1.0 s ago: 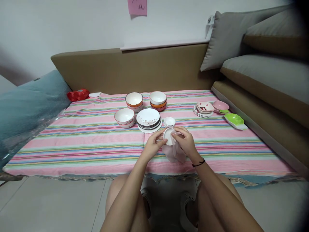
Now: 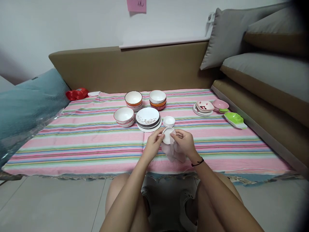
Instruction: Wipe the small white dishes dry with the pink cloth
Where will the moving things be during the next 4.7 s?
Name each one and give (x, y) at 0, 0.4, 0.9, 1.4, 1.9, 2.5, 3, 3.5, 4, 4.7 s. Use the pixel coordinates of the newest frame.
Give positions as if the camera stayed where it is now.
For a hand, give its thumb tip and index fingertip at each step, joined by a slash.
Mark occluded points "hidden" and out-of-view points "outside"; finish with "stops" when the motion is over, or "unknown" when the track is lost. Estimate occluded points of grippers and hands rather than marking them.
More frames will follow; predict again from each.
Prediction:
small white dish: (168, 136) (169, 138) (166, 139) (168, 137) (169, 135) (169, 137) (168, 135) (170, 134) (170, 134) (168, 142)
left hand: (165, 134)/(167, 129) (166, 134)/(165, 129) (162, 133)/(163, 141) (166, 135)/(165, 139) (172, 141)/(166, 127) (166, 134)/(166, 127) (172, 140)/(166, 127) (172, 140)/(165, 124) (173, 142)/(171, 130) (166, 136)/(166, 143)
right hand: (171, 133)/(170, 133) (172, 133)/(171, 133) (167, 136)/(167, 134) (170, 134)/(170, 134) (171, 133)/(169, 135) (169, 136)/(167, 137) (171, 137)/(172, 139) (171, 134)/(172, 137) (174, 132)/(175, 136) (170, 136)/(168, 133)

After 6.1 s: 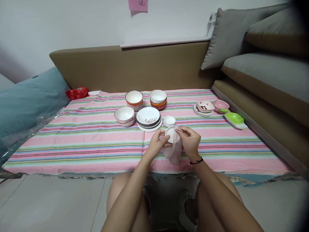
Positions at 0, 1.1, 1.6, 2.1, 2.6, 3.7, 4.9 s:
small white dish: (171, 135) (164, 130) (165, 132) (167, 132) (168, 136) stops
pink cloth: (174, 147) (168, 143) (169, 143) (175, 142) (172, 145) stops
left hand: (172, 136)/(168, 134) (163, 130)/(160, 128) (164, 131)/(162, 130) (165, 132)/(165, 128) (164, 134)/(167, 128) (167, 135)/(170, 129) (165, 139)/(167, 129)
right hand: (178, 130)/(178, 129) (165, 143)/(163, 135) (169, 140)/(163, 137) (179, 131)/(178, 128) (175, 134)/(173, 136) (172, 135)/(169, 132) (173, 135)/(170, 132)

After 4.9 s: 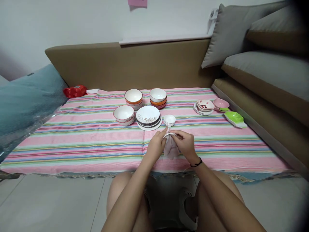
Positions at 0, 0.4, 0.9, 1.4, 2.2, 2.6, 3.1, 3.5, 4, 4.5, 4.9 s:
left hand: (165, 138)/(167, 128) (164, 138)/(165, 135) (167, 137)/(164, 139) (163, 138)/(162, 139) (165, 138)/(165, 141) (163, 142)/(163, 145) (167, 139)/(163, 147) (168, 138)/(163, 144) (167, 139)/(166, 145) (164, 142)/(164, 147) (170, 135)/(171, 138)
right hand: (173, 134)/(170, 132) (174, 134)/(169, 130) (176, 131)/(173, 127) (175, 135)/(168, 130) (174, 134)/(168, 131) (169, 139)/(165, 135) (177, 133)/(173, 128) (176, 132)/(174, 126) (173, 133)/(170, 128) (170, 138)/(164, 136) (174, 130)/(171, 131)

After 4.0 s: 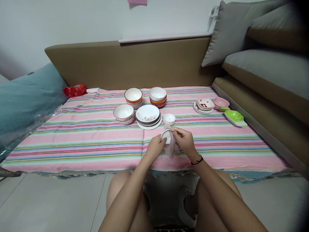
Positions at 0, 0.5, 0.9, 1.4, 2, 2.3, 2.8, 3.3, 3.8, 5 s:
small white dish: (168, 137) (167, 140) (166, 133) (168, 138) (164, 131) (160, 129) (169, 133) (167, 138) (168, 138) (166, 133)
left hand: (166, 138)/(165, 144) (163, 141)/(164, 146) (169, 134)/(171, 137) (165, 134)/(165, 142) (164, 132)/(162, 133) (162, 132)/(161, 128) (169, 134)/(167, 133) (165, 132)/(165, 140) (165, 137)/(164, 136) (164, 135)/(163, 135)
right hand: (173, 132)/(169, 127) (170, 137)/(164, 135) (173, 128)/(170, 129) (171, 132)/(167, 132) (172, 130)/(171, 135) (175, 127)/(173, 134) (175, 128)/(171, 125) (171, 131)/(172, 136) (171, 134)/(168, 133) (172, 130)/(172, 136)

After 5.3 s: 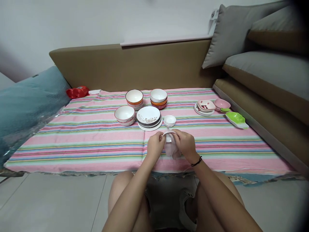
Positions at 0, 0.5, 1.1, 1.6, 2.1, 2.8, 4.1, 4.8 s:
right hand: (174, 133)/(172, 133) (174, 131)/(171, 131) (174, 131)/(171, 131) (173, 131)/(171, 135) (174, 131)/(173, 133) (173, 131)/(176, 137) (173, 132)/(172, 135) (174, 131)/(174, 134)

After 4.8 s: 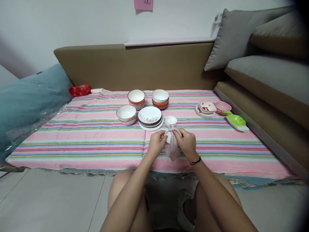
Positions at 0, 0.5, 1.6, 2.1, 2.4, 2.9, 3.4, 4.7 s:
right hand: (175, 131)/(175, 134) (175, 131)/(176, 138) (175, 131)/(177, 139) (173, 132)/(177, 138) (173, 133)/(176, 138) (175, 131)/(176, 134) (169, 136)/(171, 128) (173, 133)/(173, 131)

